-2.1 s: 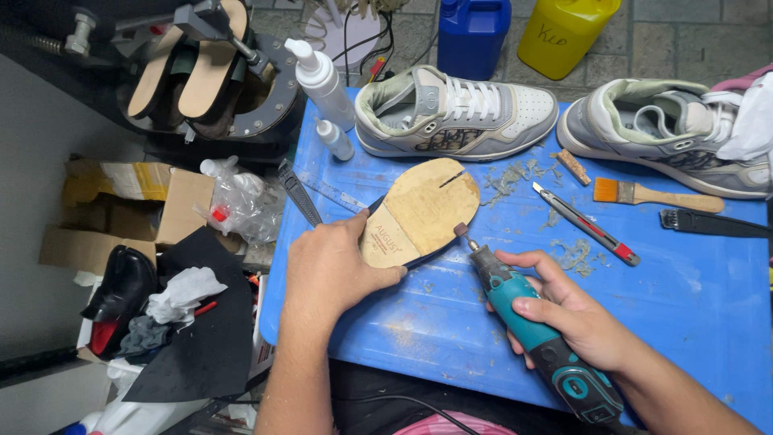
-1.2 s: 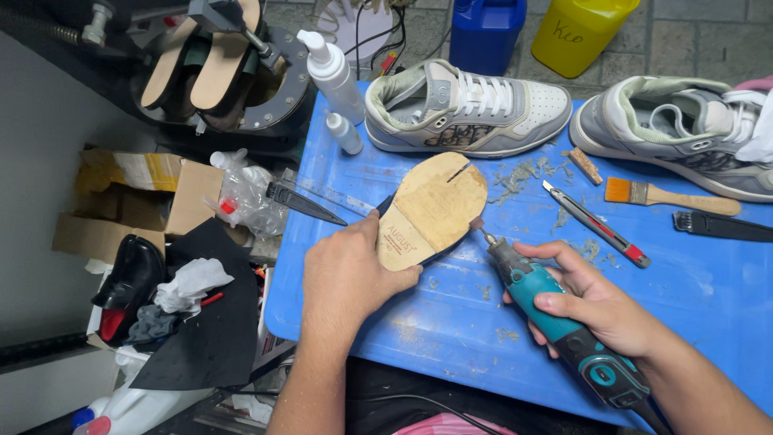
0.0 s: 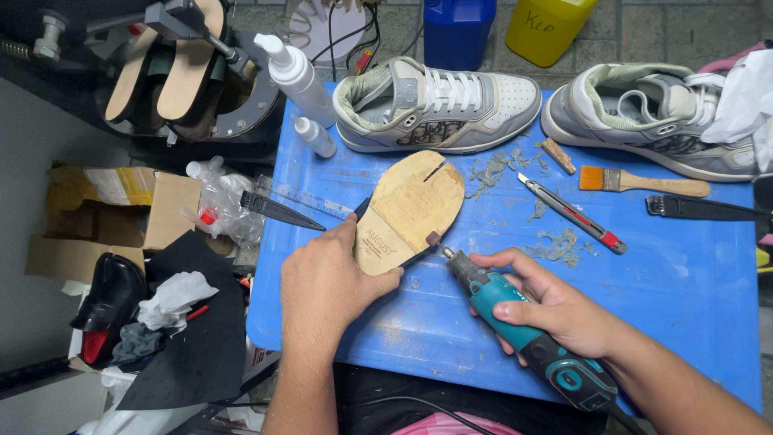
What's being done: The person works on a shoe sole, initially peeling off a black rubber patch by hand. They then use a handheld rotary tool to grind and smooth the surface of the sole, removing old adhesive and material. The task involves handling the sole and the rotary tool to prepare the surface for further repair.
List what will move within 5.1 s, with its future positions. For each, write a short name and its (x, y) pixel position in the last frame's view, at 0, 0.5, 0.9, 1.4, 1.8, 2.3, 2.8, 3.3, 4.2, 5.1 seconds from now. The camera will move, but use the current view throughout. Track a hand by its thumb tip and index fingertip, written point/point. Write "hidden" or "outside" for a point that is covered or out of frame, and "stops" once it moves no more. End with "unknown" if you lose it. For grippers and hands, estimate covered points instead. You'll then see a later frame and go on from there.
teal and black rotary tool: (522, 324) (524, 322) (513, 330) (522, 318) (510, 328) (525, 315) (525, 316) (522, 324) (513, 333) (552, 285)
left hand: (397, 276)/(350, 218) (396, 277)/(349, 215) (396, 276)/(350, 218) (399, 275)/(353, 218) (395, 276)/(349, 216) (395, 278)/(350, 216) (395, 277)/(350, 214) (395, 277)/(350, 219) (400, 276)/(354, 221) (391, 293)/(362, 223)
right hand: (497, 309)/(469, 258) (497, 304)/(473, 255) (488, 316)/(462, 266) (493, 306)/(471, 253) (484, 317)/(463, 264) (499, 301)/(478, 248) (499, 299)/(478, 251) (495, 309)/(472, 261) (486, 324)/(460, 272) (533, 260)/(515, 217)

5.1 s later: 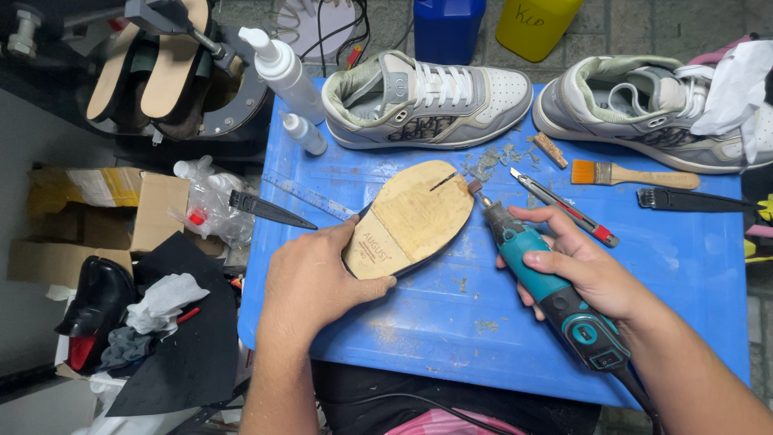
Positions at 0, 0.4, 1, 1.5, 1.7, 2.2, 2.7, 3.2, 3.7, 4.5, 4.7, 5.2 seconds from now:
black shoe with tan split-toe sole: (401, 225) (384, 241) (387, 236) (382, 241) (381, 240) (384, 239) (382, 238) (383, 237) (385, 235) (388, 233) stops
teal and black rotary tool: (546, 280) (554, 278) (588, 274) (559, 264) (559, 274) (561, 271) (556, 279) (553, 292) (548, 293) (550, 299) (549, 292) (548, 307)
left hand: (386, 290)/(356, 220) (364, 287)/(376, 191) (409, 287)/(419, 171) (400, 295)/(419, 177) (399, 295)/(418, 178) (401, 294)/(420, 178) (402, 294)/(419, 178) (402, 292)/(419, 174) (402, 288)/(418, 171) (410, 285)/(417, 164) stops
right hand: (527, 256)/(509, 213) (548, 266)/(519, 210) (563, 309)/(548, 237) (530, 293)/(512, 226) (530, 303)/(510, 236) (530, 301)/(514, 233) (532, 306)/(512, 240) (527, 314)/(510, 246) (521, 315)/(508, 248) (517, 317)/(511, 249) (516, 315)/(511, 245) (517, 327)/(507, 257)

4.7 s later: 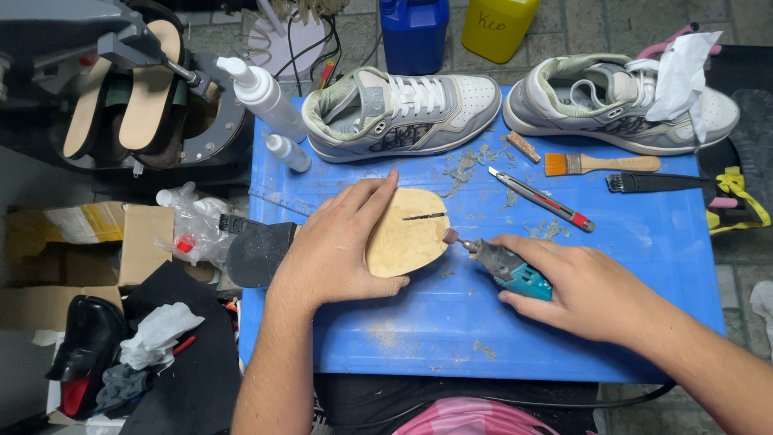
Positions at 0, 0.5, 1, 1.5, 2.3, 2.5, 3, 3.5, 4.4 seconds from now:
black shoe with tan split-toe sole: (372, 238) (376, 239) (380, 245) (382, 246) stops
teal and black rotary tool: (530, 280) (530, 295) (538, 263) (537, 282) (533, 264) (531, 261) (537, 274) (541, 283) (533, 266)
left hand: (398, 285)/(391, 168) (402, 284)/(391, 168) (402, 290)/(399, 178) (403, 291)/(401, 181) (404, 292)/(403, 183) stops
right hand: (502, 305)/(490, 239) (504, 317)/(488, 251) (514, 287)/(498, 225) (514, 305)/(489, 242) (510, 294)/(490, 231) (510, 291)/(491, 228) (515, 301)/(493, 238) (518, 307)/(494, 246) (511, 294)/(491, 232)

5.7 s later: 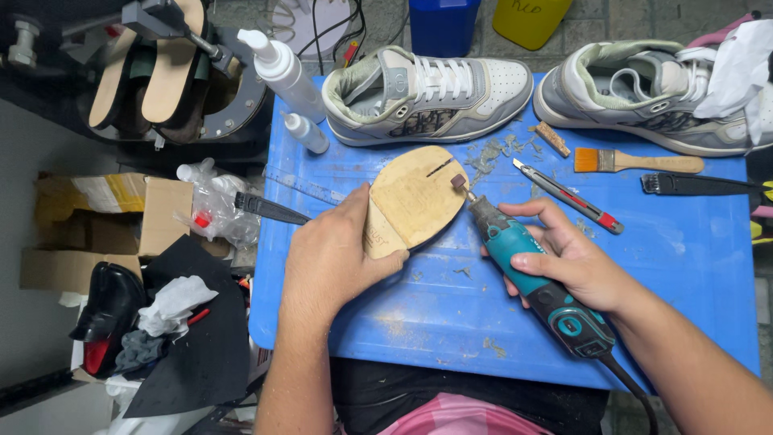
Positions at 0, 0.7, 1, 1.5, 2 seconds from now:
teal and black rotary tool: (534, 273) (525, 292) (530, 286) (525, 291) (503, 314)
right hand: (513, 263)/(499, 217) (504, 275)/(486, 231) (507, 271)/(492, 227) (504, 276)/(487, 231) (481, 307)/(459, 257)

